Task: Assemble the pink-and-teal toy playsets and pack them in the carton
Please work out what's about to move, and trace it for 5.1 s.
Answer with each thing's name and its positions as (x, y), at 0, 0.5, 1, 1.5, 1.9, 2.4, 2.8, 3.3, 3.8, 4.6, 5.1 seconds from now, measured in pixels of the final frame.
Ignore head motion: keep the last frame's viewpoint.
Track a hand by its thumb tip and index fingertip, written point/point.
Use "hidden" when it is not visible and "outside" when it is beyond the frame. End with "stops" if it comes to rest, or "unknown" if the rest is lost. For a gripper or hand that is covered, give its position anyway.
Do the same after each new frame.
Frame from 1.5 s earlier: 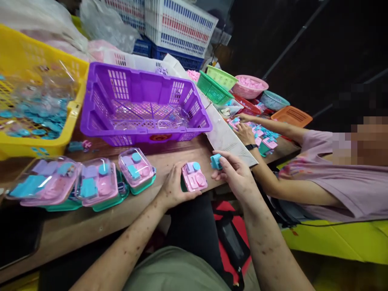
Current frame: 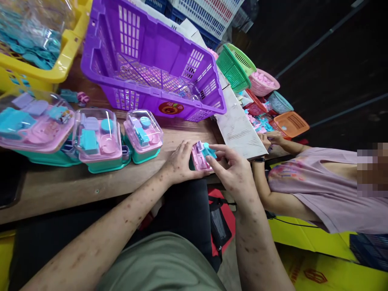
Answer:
small teal toy piece: (209, 151) (206, 163) (199, 158) (211, 155) (211, 158) (206, 160) (203, 159) (202, 159) (204, 162) stops
clear plastic lid: hidden hidden hidden hidden hidden hidden hidden hidden hidden (191, 94) (203, 84)
right hand: (207, 157)/(207, 148) (214, 162)/(203, 159) (205, 162)/(198, 154) (205, 160)/(207, 159) (204, 162)/(205, 155) (202, 166)/(199, 150) (201, 165)/(203, 155) (203, 164)/(201, 155) (205, 170)/(201, 158) (185, 95)/(191, 92) (197, 91)/(200, 72)

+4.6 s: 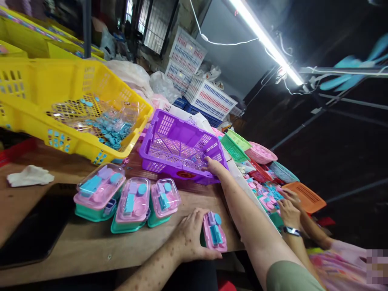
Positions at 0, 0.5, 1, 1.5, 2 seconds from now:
clear plastic lid: (202, 162) (212, 158) (214, 181) (218, 219) (212, 225)
right hand: (198, 162)/(202, 160) (208, 163)/(210, 151) unknown

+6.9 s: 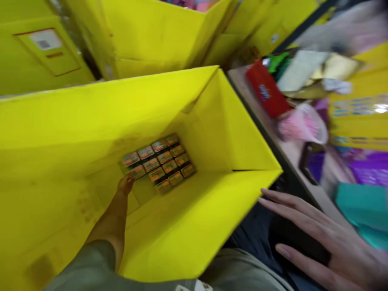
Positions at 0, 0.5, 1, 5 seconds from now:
pink-and-teal toy playset: hidden (372, 204) (371, 191) hidden

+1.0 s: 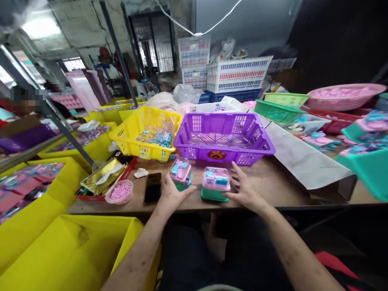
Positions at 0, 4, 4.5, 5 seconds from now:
pink-and-teal toy playset: hidden (200, 210) (260, 192) (228, 182)
right hand: (221, 191)/(230, 162) (152, 278)/(143, 263) (257, 188)/(273, 169) (229, 206)/(233, 177)

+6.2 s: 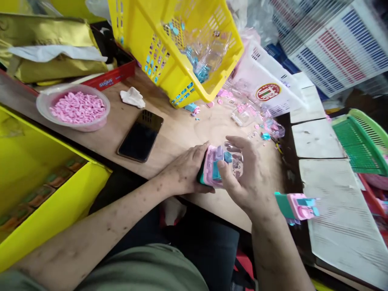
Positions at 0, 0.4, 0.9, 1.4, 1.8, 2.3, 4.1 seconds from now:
pink-and-teal toy playset: (215, 167) (212, 166) (214, 168) (214, 167) (214, 166) (216, 167) (201, 143)
clear plastic lid: (229, 162) (225, 164) (224, 164) (219, 162) (216, 161) (213, 163) (210, 136)
pink-and-teal toy playset: (297, 207) (297, 207) (297, 207) (297, 207) hidden hidden (279, 201)
left hand: (213, 191)/(215, 144) (211, 187)/(215, 146) (214, 188)/(214, 146) (215, 188)/(213, 147) (213, 186)/(212, 148) (213, 185)/(215, 149) (231, 192)/(258, 173)
right hand: (217, 161)/(222, 143) (212, 164)/(215, 139) (212, 166)/(213, 140) (210, 165)/(210, 140) (211, 165)/(207, 141) (210, 166)/(206, 142) (276, 191)/(276, 187)

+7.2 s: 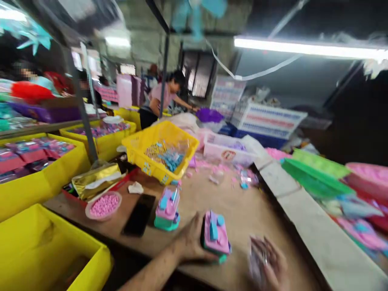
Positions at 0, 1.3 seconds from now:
left hand: (223, 264)/(216, 217) (218, 258)/(209, 212)

